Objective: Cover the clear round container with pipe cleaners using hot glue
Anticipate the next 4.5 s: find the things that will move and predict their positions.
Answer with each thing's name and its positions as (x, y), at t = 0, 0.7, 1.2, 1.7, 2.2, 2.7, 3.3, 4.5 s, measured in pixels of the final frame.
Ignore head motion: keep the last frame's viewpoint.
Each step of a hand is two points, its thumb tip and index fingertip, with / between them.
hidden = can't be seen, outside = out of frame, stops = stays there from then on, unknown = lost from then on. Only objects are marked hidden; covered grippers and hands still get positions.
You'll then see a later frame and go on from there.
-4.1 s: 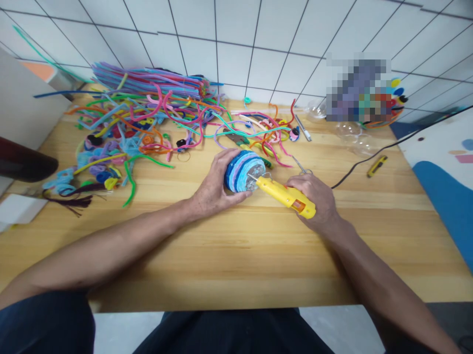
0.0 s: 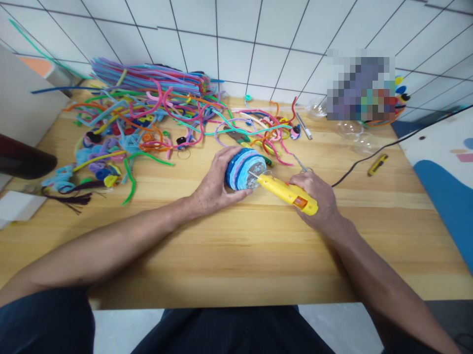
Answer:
yellow hot glue gun: (289, 194) (289, 194) (290, 193) (292, 191) (291, 194) (292, 194) (292, 192) (347, 150)
right hand: (287, 192)/(283, 187) (286, 191)/(284, 186) (288, 190)/(285, 185) (288, 191)/(284, 183) (286, 193)/(284, 185) (286, 193)/(284, 184) (287, 192)/(283, 184) (337, 157)/(338, 159)

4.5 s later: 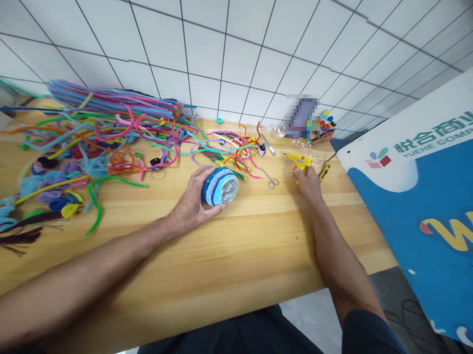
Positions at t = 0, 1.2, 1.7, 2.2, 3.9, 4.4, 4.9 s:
light purple pipe cleaner: hidden hidden hidden hidden (221, 125) (248, 108) (247, 106)
left hand: (224, 204)/(216, 168) (204, 194)/(199, 160) (202, 142)/(206, 134) (204, 131)/(206, 130) (210, 134)/(210, 139) (208, 140)/(207, 147) (212, 144)/(212, 150)
right hand: (295, 169)/(297, 170) (250, 178)/(252, 177) (252, 176)/(250, 175) (252, 175)/(250, 175) (246, 121)/(246, 128) (273, 107)/(270, 113) (267, 106)/(269, 115)

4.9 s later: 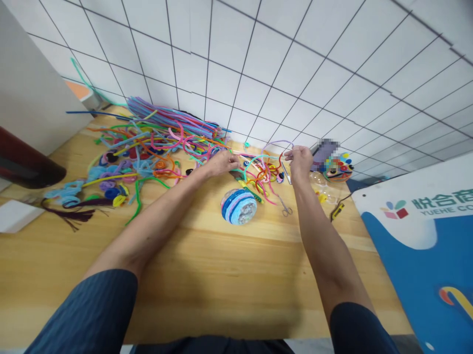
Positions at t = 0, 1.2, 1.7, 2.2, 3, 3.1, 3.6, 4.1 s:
pink pipe cleaner: hidden (244, 160) (261, 156) (266, 162) (266, 170) (266, 170) (369, 143) (360, 157)
light purple pipe cleaner: (279, 143) (263, 142) (263, 142) hidden hidden hidden hidden hidden
left hand: (239, 165)/(236, 169) (220, 132)/(217, 139) (236, 138)/(232, 145) (245, 164)/(247, 161) (236, 146)/(238, 146) (237, 146)/(238, 147) (308, 181)/(296, 181) (332, 226)/(313, 230)
right hand: (293, 142)/(293, 149) (269, 185)/(270, 188) (283, 171)/(284, 171) (289, 166)/(289, 164) (288, 197)/(288, 203) (290, 198)/(290, 203) (326, 192)/(323, 190) (332, 205)/(323, 202)

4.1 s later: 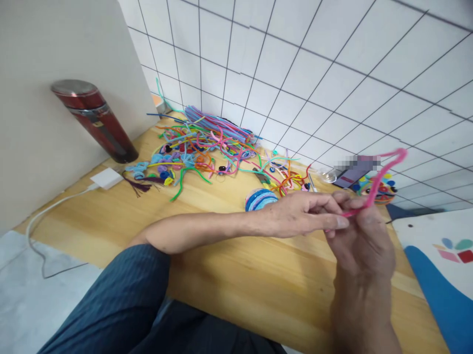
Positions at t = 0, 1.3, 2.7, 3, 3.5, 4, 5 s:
pink pipe cleaner: (392, 163) (334, 228) (330, 236) (356, 249) (342, 222) (328, 196) (327, 190)
left hand: (357, 226)/(335, 230) (295, 260)/(289, 257) (288, 274)/(278, 273) (300, 263)/(285, 248) (329, 218)/(297, 225) (323, 210)/(284, 213) (278, 212)/(279, 188)
right hand: (358, 206)/(349, 205) (382, 177)/(363, 195) (381, 172)/(366, 190) (375, 203)/(347, 206) (301, 211)/(296, 216) (331, 210)/(307, 206) (297, 201)/(291, 199)

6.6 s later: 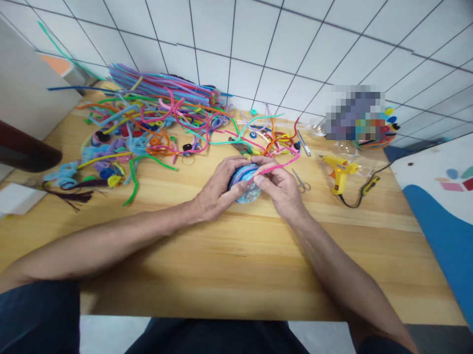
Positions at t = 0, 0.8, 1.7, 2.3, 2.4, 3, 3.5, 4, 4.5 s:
pink pipe cleaner: (290, 161) (289, 162) (285, 171) (280, 174) stops
left hand: (248, 185)/(255, 166) (247, 183)/(251, 167) (249, 186)/(252, 169) (247, 188)/(246, 165) (246, 186)/(244, 162) (244, 183)/(240, 164) (244, 182)/(238, 164) (243, 182)/(240, 164) (247, 182)/(243, 163)
right hand: (252, 177)/(252, 177) (250, 178)/(252, 177) (258, 178)/(258, 170) (256, 189)/(256, 167) (254, 189)/(255, 168) (251, 183)/(251, 165) stops

